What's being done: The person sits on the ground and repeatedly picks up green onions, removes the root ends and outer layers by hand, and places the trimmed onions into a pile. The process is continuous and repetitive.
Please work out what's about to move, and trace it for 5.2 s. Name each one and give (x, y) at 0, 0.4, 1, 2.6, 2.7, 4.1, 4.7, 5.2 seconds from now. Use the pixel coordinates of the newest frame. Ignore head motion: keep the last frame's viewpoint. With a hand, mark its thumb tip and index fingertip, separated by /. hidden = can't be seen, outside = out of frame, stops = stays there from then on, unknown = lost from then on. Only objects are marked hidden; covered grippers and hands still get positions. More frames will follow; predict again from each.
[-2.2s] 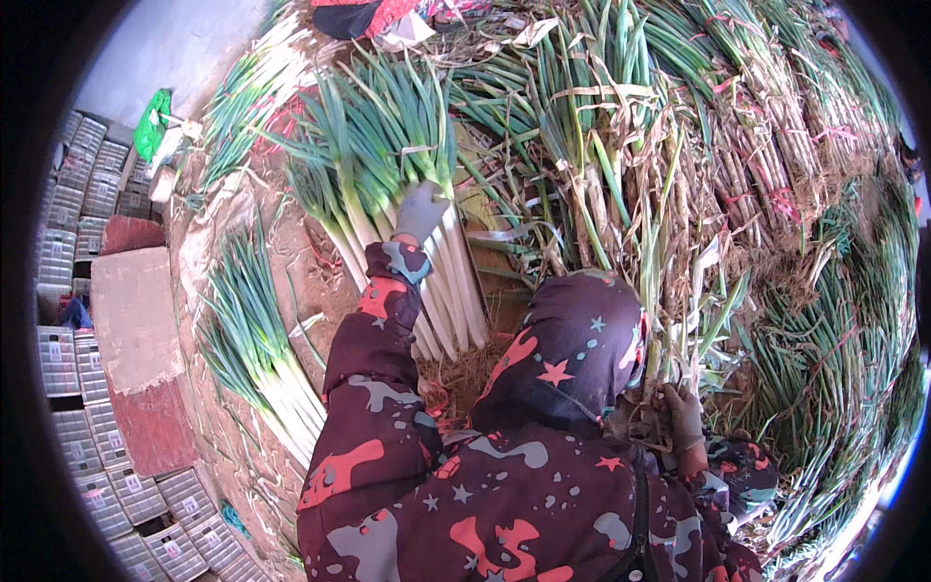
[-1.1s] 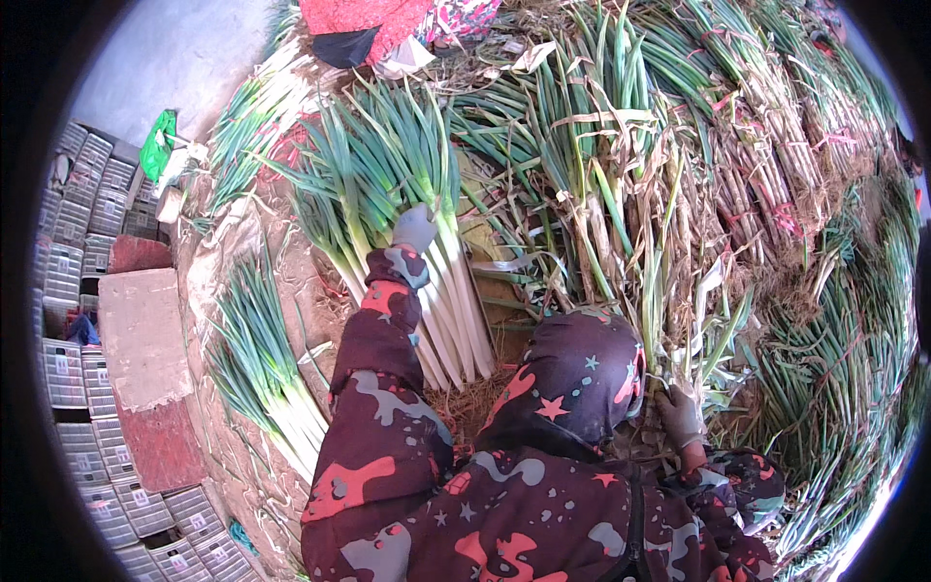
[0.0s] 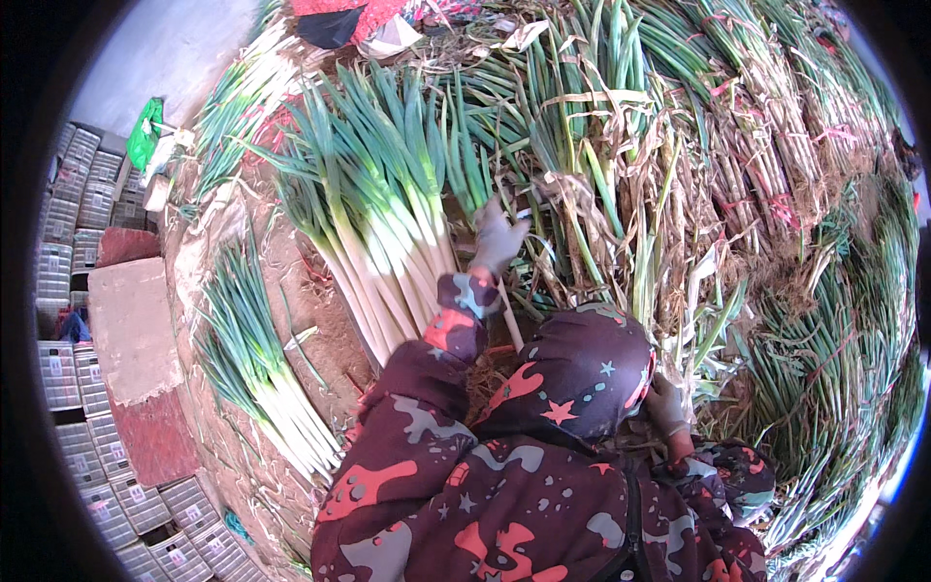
peeled green onion with long white stalk: (484, 233) (493, 243) (466, 184) (352, 266) (352, 269) (347, 270) hidden hidden
left hand: (526, 225)/(495, 199) (522, 267)/(501, 260) (471, 215)/(480, 193) (363, 283)/(358, 275) (362, 282)/(357, 273) (379, 282)/(342, 279) (428, 304)/(417, 277) (455, 257)/(451, 233)
right hand: (642, 382)/(643, 379) (644, 383)/(646, 375) (667, 281)/(665, 273) (726, 299)/(714, 302) (726, 301)/(714, 304) (698, 320)/(686, 319) (703, 320)/(707, 323) (687, 236)/(676, 240)

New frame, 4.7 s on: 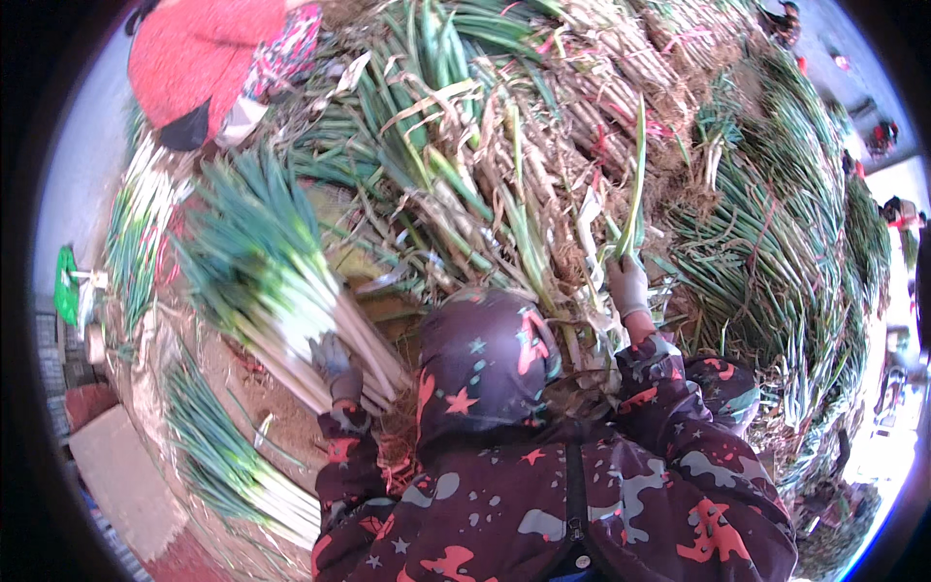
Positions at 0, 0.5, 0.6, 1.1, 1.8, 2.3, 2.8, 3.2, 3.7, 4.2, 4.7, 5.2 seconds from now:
thick green onion with roots: hidden (525, 168) (544, 137) (625, 140) (560, 120) (579, 129) (506, 141) (517, 120) (617, 57) (549, 112) (486, 142) (571, 124)
left hand: (353, 353)/(334, 332) (349, 301)/(338, 281) (380, 251)/(371, 229) (613, 112)/(627, 118) (560, 77)/(582, 85) (573, 103)/(588, 105) (487, 82)/(508, 91) (515, 78)/(528, 79) (615, 217)/(611, 209) (552, 68)/(568, 80) (477, 71)/(497, 84) (572, 84)/(581, 94)
right hand: (607, 260)/(614, 262) (554, 192)/(547, 200) (575, 185)/(568, 193) (609, 354)/(621, 328) (580, 311)/(582, 303) (600, 135)/(614, 129) (577, 328)/(568, 291) (585, 318)/(576, 294) (643, 246)/(638, 234) (592, 300)/(605, 262) (591, 388)/(571, 364) (567, 178)/(577, 156)

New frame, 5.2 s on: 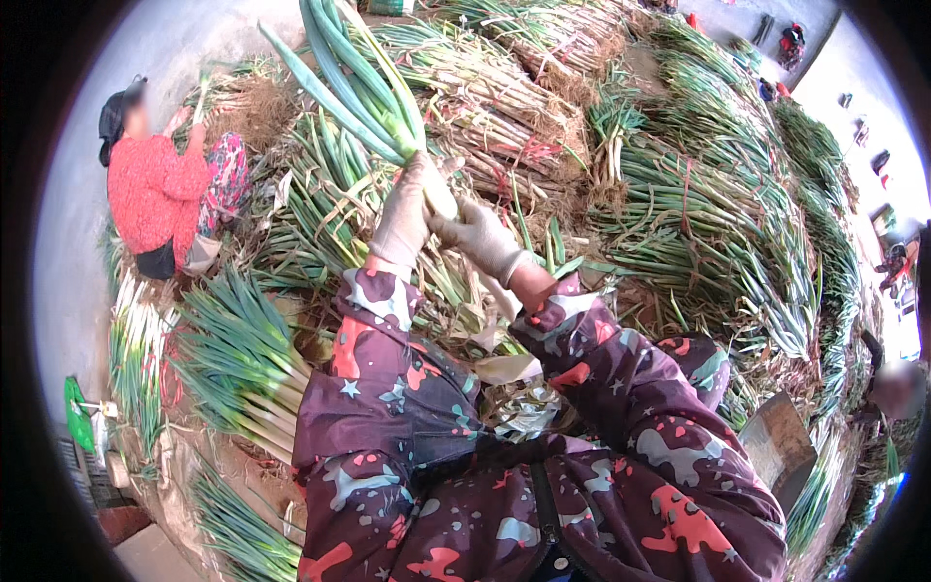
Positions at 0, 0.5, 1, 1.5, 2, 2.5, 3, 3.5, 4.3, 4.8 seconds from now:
thick green onion with roots: (433, 182) (391, 194) (378, 235) (360, 212) (290, 233) (260, 351) (301, 374) (307, 370) (296, 361) (296, 361)
slender green onion with roots: hidden hidden hidden hidden hidden hidden hidden hidden (417, 254) (468, 185)
left hand: (411, 152)/(432, 154) (373, 157)/(385, 160) (353, 180)/(356, 189) (344, 170)/(350, 184) (315, 222)/(319, 203) (279, 358)/(272, 349) (331, 386)/(315, 383) (334, 389)/(313, 382) (342, 284)/(338, 271) (452, 163)/(470, 159)
right hand: (435, 227)/(445, 206) (490, 307)/(481, 317) (581, 411)/(565, 417) (577, 338)/(589, 320) (464, 349)/(449, 338) (491, 330)/(486, 332) (509, 360)/(502, 355) (473, 326)/(476, 321) (488, 277)/(494, 267) (509, 322)/(516, 295)

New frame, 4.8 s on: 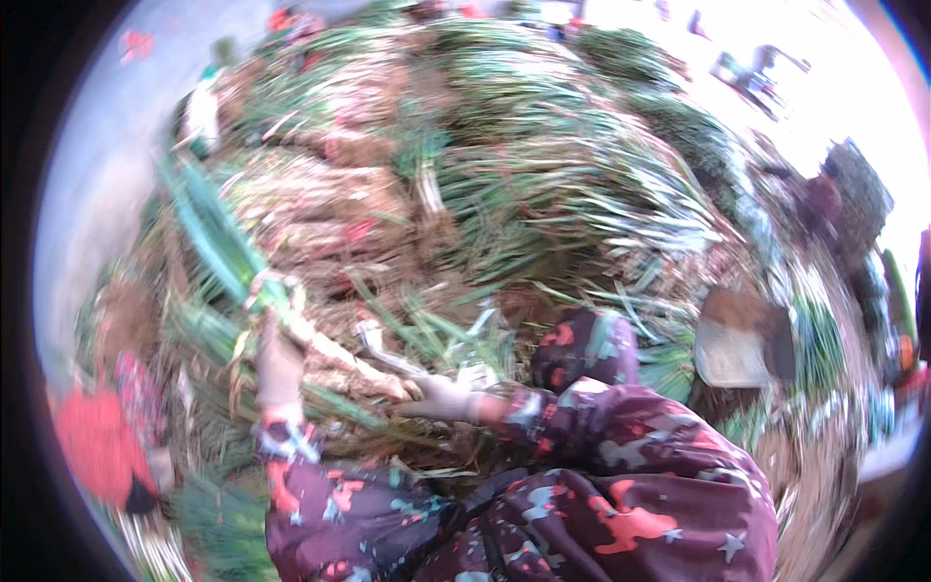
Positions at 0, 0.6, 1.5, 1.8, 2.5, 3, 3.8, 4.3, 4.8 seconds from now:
slender green onion with roots: (291, 323) (294, 304) (255, 302) (286, 289) (269, 301) (237, 300) (272, 341) (234, 375) (247, 384)
left hand: (268, 313)/(283, 298) (282, 304)/(304, 287) (233, 287)/(242, 278) (280, 265)/(292, 258) (286, 302)/(302, 297) (355, 349)/(358, 338) (254, 333)/(269, 319) (207, 350)/(219, 338) (199, 357)/(211, 344)
right hand: (393, 413)/(389, 385) (309, 318)/(318, 304) (373, 401)/(375, 382) (404, 386)/(410, 371) (439, 390)/(446, 371) (387, 390)/(384, 367) (292, 346)/(293, 344) (378, 402)/(384, 393) (334, 407)/(324, 401)

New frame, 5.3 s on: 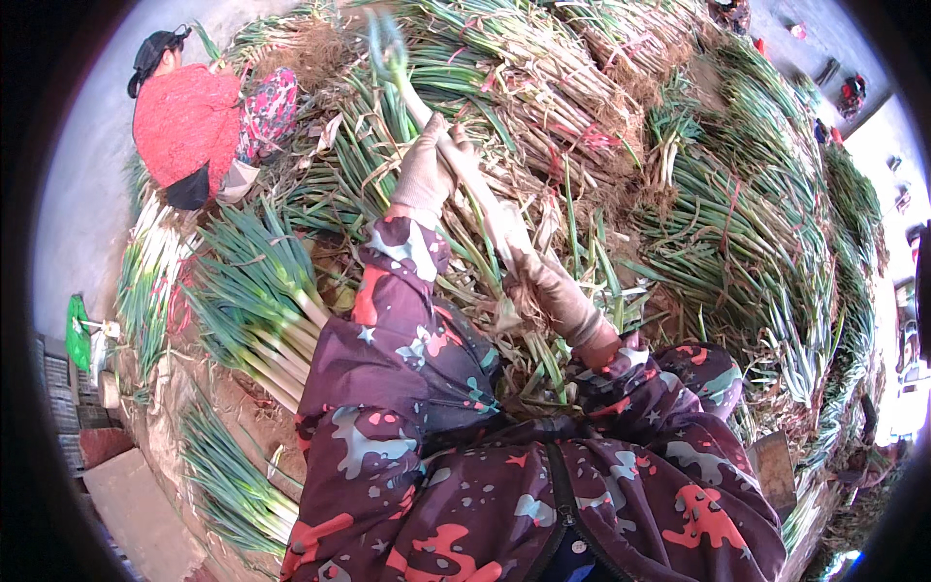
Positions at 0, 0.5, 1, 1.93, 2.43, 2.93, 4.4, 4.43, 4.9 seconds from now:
slender green onion with roots: (448, 150) (409, 172) (141, 364) hidden hidden hidden hidden hidden hidden
long-leaved green onion with roots: hidden hidden hidden (455, 163) (522, 170) (473, 151) (473, 70) (474, 81) (479, 157)
strip of pale onion skin: hidden (578, 357) (506, 305) (518, 351) stops
left hand: (428, 115)/(445, 125) (392, 128)/(406, 139) (197, 398)/(192, 385) (407, 173)/(407, 170) (498, 145)/(513, 139) (449, 121)/(459, 126) (475, 118)/(507, 133) (457, 110)/(498, 122) (474, 119)/(493, 130)
right hand: (527, 263)/(505, 267) (608, 368)/(596, 369) (516, 306)/(520, 287) (508, 258)/(512, 259) (529, 200)/(543, 189) (519, 238)/(532, 209) (557, 257)/(567, 239) (551, 274)/(560, 256) (487, 178)/(496, 171)

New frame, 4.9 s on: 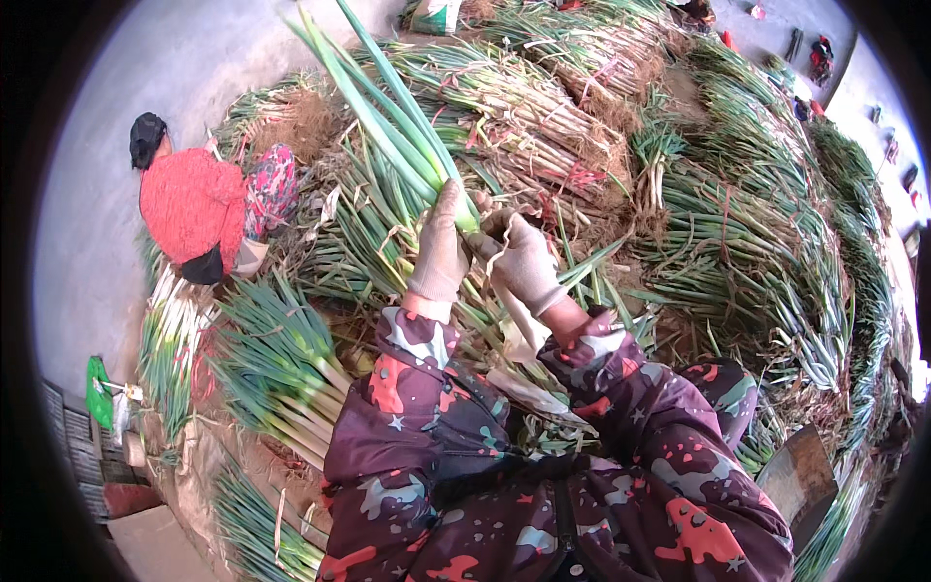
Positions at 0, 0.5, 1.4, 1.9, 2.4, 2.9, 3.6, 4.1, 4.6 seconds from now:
long-leaved green onion with roots: (465, 221) (423, 223) (413, 256) (426, 242) (415, 262) (305, 350) (280, 568) hidden hidden
strip of pale onion skin: hidden hidden hidden hidden (587, 397) (590, 350) (512, 345) (526, 391) (526, 391)
left hand: (455, 186)/(475, 193) (392, 189)/(424, 186) (344, 197)/(389, 190) (404, 192)/(419, 191) (381, 206)/(383, 214) (282, 304)/(290, 299) (264, 515)/(258, 514) (426, 190)/(417, 173) (421, 208)/(421, 199)
right hand: (476, 239)/(484, 231) (515, 305)/(524, 302) (522, 364)/(506, 354) (512, 361)/(507, 339) (624, 436)/(611, 426) (607, 385)/(597, 387) (524, 368)/(525, 352) (493, 308)/(491, 305) (471, 302)/(477, 303)

